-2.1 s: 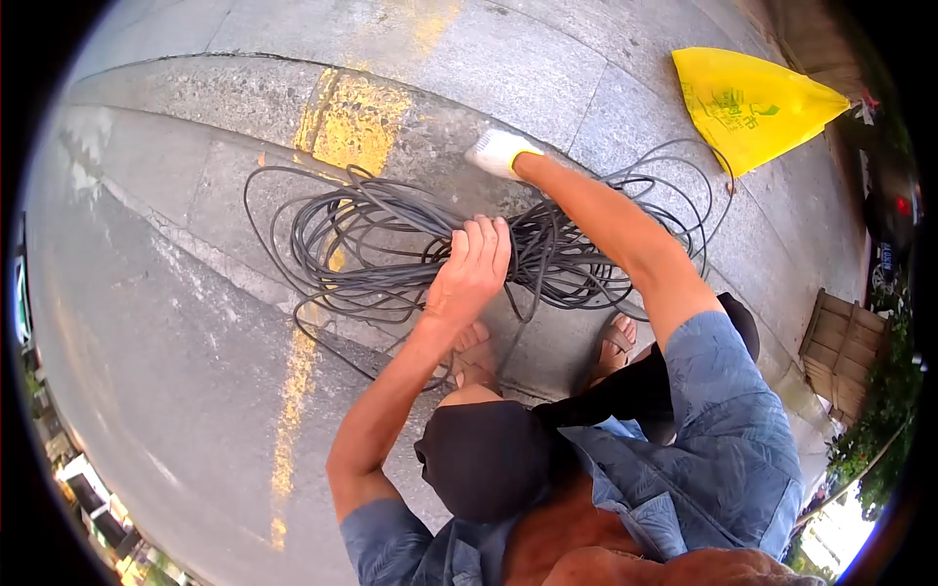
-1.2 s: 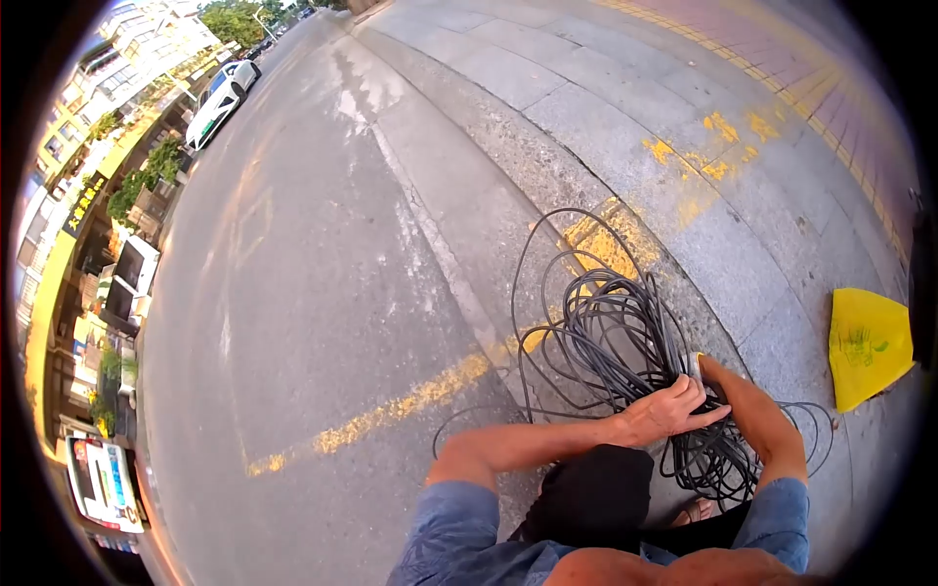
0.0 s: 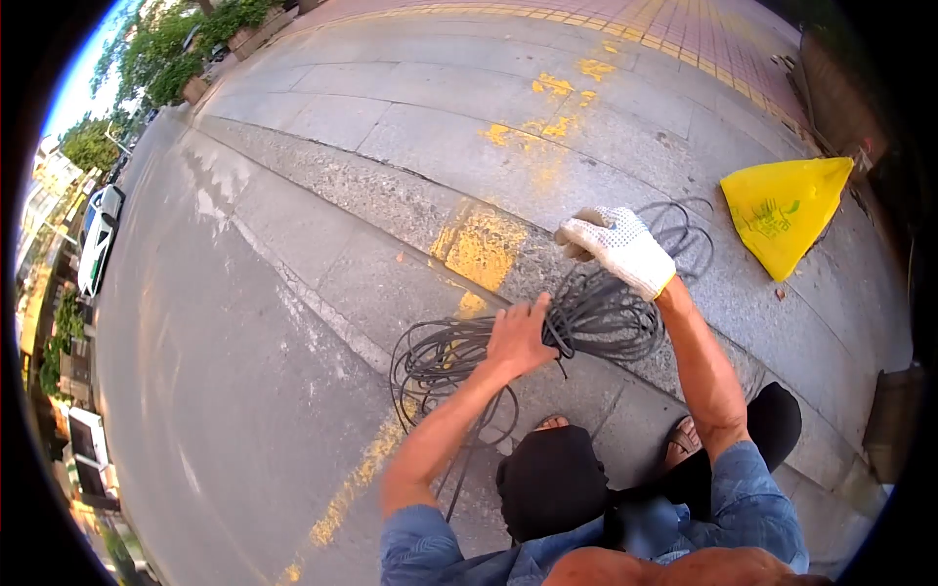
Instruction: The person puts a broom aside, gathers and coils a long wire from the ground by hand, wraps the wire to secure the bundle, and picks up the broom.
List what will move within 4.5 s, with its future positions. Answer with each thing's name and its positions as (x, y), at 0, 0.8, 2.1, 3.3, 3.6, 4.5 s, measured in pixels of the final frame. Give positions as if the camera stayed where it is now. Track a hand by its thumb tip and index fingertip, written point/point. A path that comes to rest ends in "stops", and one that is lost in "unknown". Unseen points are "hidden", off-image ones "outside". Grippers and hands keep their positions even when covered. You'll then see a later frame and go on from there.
coiled black wire: (545, 330) (498, 286) (577, 252) (582, 270) (604, 275) (596, 291)
left hand: (551, 350)/(545, 297) (498, 300)/(498, 286) (583, 276)/(565, 251) (578, 272)/(575, 261) (587, 288)/(588, 274) (588, 302)/(587, 278)
right hand: (567, 235)/(567, 249) (559, 302)/(560, 280) (595, 258)/(594, 262) (646, 271)/(641, 285) (630, 277)/(622, 287) (561, 239)/(569, 249)

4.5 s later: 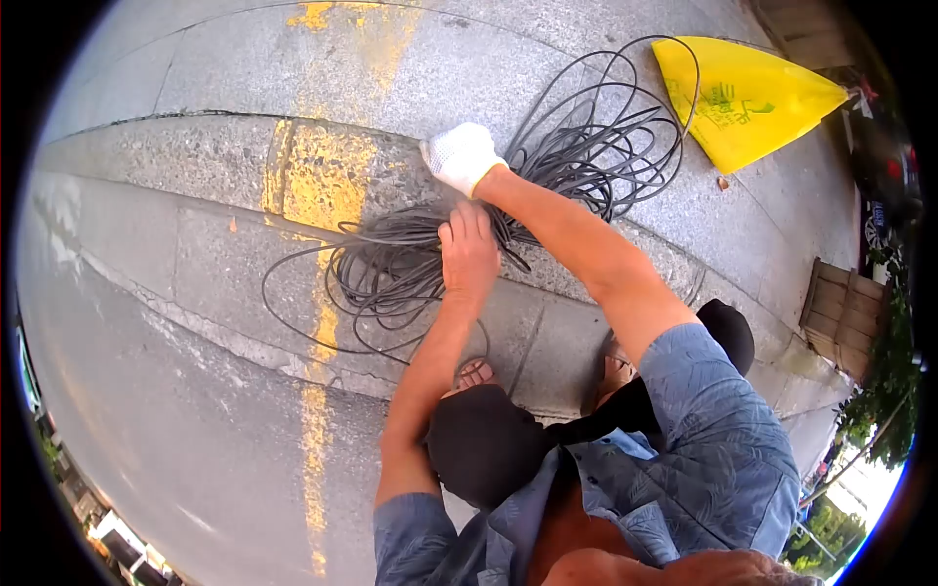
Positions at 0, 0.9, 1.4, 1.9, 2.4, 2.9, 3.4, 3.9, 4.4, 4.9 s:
coiled black wire: (491, 217) (509, 237) (523, 248) (537, 250) (545, 251) (535, 252) (536, 255) (540, 249) stops
left hand: (483, 234)/(476, 205) (516, 257)/(503, 220) (535, 272)/(503, 195) (541, 280)/(511, 201) (559, 231)/(554, 218) (546, 232)/(549, 243) (546, 244)/(552, 252) (552, 248)/(558, 252) (562, 250)/(566, 251) (577, 246)/(578, 248)
right hand: (427, 149)/(442, 157) (489, 194)/(514, 190) (546, 270)/(548, 258) (575, 244)/(558, 269) (546, 266)/(546, 267) (533, 277)/(540, 275) (537, 281)/(541, 271) (543, 281)/(541, 258) stops

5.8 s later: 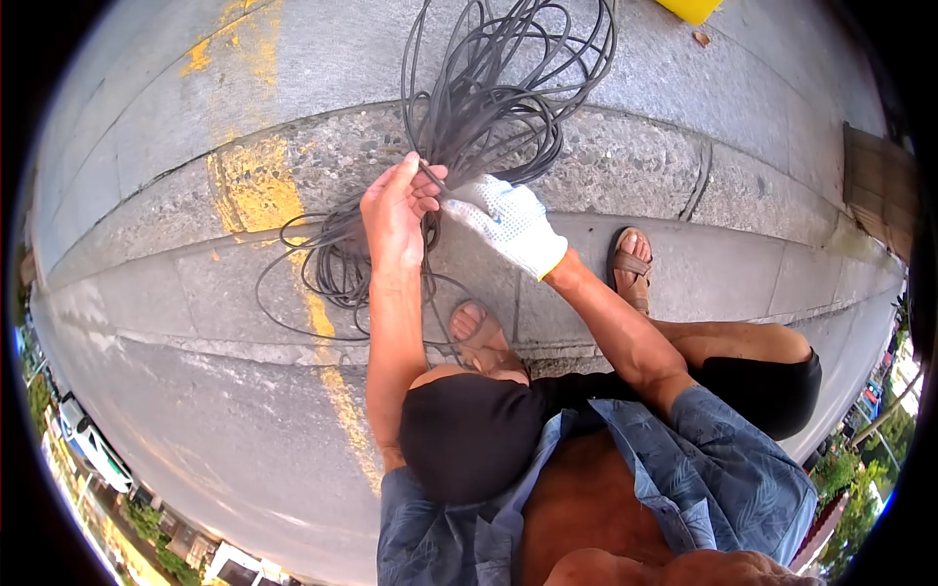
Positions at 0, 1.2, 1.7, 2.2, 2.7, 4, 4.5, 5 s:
coiled black wire: (437, 179) (447, 191) (441, 184) (442, 176) (451, 184) (487, 175) (486, 174) (482, 192)
small brown dry leaf: (701, 38) (701, 38) (701, 38) (701, 38) (701, 38) (718, 6) outside hidden
left hand: (411, 154)/(424, 163) (452, 200)/(414, 172) (458, 206)/(411, 172) (441, 174)/(428, 158) (459, 151)/(447, 167) (510, 167)/(485, 175) (509, 165)/(490, 162) (505, 177)/(482, 183)
right hand: (453, 214)/(457, 199) (426, 178)/(432, 169) (404, 154)/(409, 151) (413, 159)/(414, 147) (659, 215)/(663, 207) (726, 7)/(722, 7) outside (742, 45)/(742, 41)

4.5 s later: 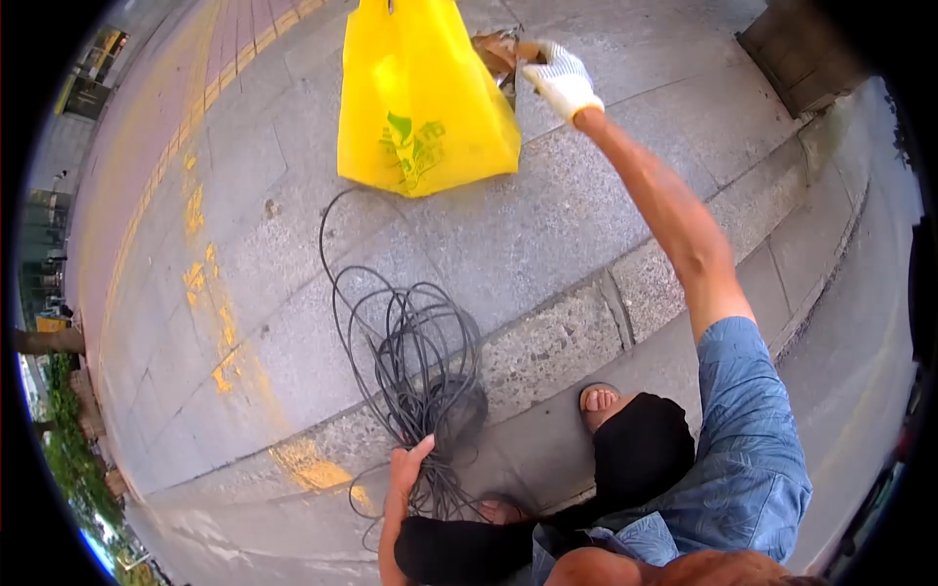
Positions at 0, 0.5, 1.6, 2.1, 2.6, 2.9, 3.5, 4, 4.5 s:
coiled black wire: (422, 447) (422, 463) hidden hidden hidden hidden hidden outside hidden
dustpan with yellow bag attached: (425, 100) (425, 100) (425, 100) (425, 100) (425, 100) (425, 100) (471, 100) (472, 122) (470, 111)
left hand: (430, 439)/(426, 430) (426, 454)/(426, 450) unknown
right hand: (528, 73)/(531, 62) (550, 169)/(554, 153) unknown

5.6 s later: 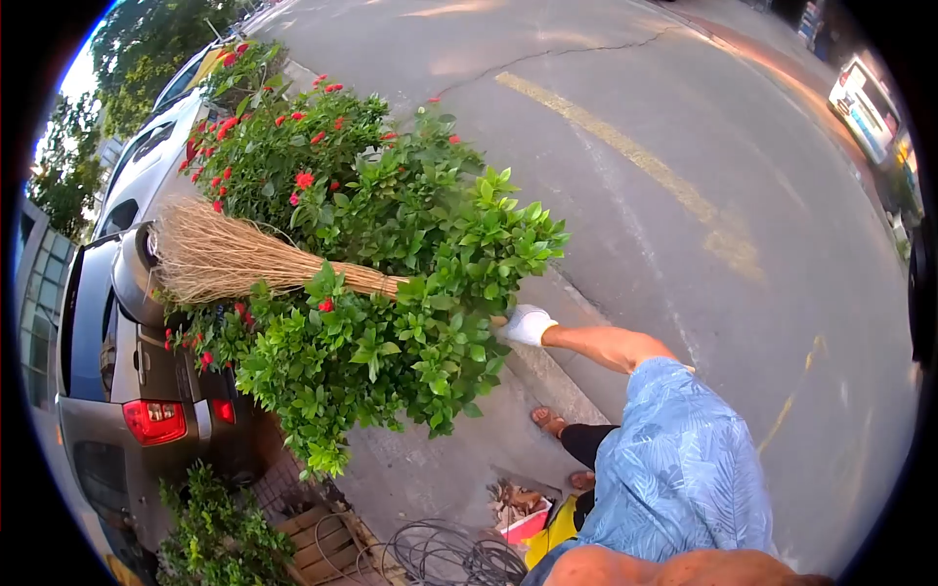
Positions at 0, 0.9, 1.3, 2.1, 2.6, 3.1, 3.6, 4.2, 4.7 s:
coiled black wire: (454, 560) (555, 504) (575, 389) (584, 235) (529, 160) (490, 110) (448, 77) (400, 63) (365, 72)
dustpan with yellow bag attached: (535, 523) hidden hidden (598, 267) (534, 217) (503, 163) (464, 124) (413, 104) (384, 107)
straw broom with bamboo handle: (396, 287) (873, 259) (845, 209) (693, 107) (622, 90) (558, 50) (498, 22) (421, 2) (382, 17)
left hand: (494, 488)/(485, 485) (655, 434)/(639, 426) (712, 343)/(697, 339) (602, 240)/(589, 245) (540, 158)/(529, 166) (494, 107)/(484, 114) (450, 73)/(442, 82) (399, 61)/(397, 65) (366, 69)/(364, 74)
right hand: (493, 330)/(509, 326) (787, 326)/(776, 323) (798, 263)/(793, 270) (706, 169)/(713, 177) (644, 137)/(651, 143) (578, 88)/(583, 91) (518, 52)/(523, 53) (436, 25)/(440, 25) (404, 30)/(407, 31)

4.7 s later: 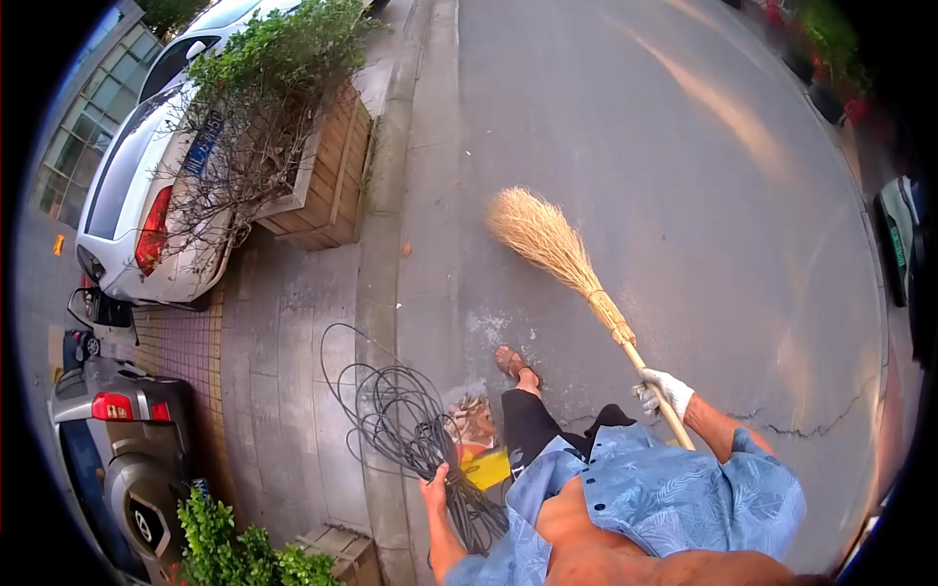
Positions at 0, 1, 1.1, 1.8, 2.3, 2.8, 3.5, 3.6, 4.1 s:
coiled black wire: (443, 466) (406, 334) (402, 331) (407, 327) stops
dustpan with yellow bag attached: (475, 442) (443, 309) (442, 312) (439, 307) (432, 300) stops
straw broom with bamboo handle: (616, 325) (604, 316) (613, 333) (596, 302) (576, 194) (565, 204) (627, 218) (635, 217) (546, 214)
left hand: (445, 466)/(439, 462) (407, 324)/(406, 329) (404, 322)/(403, 327) (409, 321)/(407, 325) stops
right hand: (641, 367)/(642, 389) (621, 299)/(594, 318) (629, 308)/(611, 327) (585, 266)/(571, 285) (555, 171)/(559, 177) (537, 186)/(546, 201) (600, 229)/(617, 243) (607, 230)/(624, 245) (513, 206)/(528, 220)

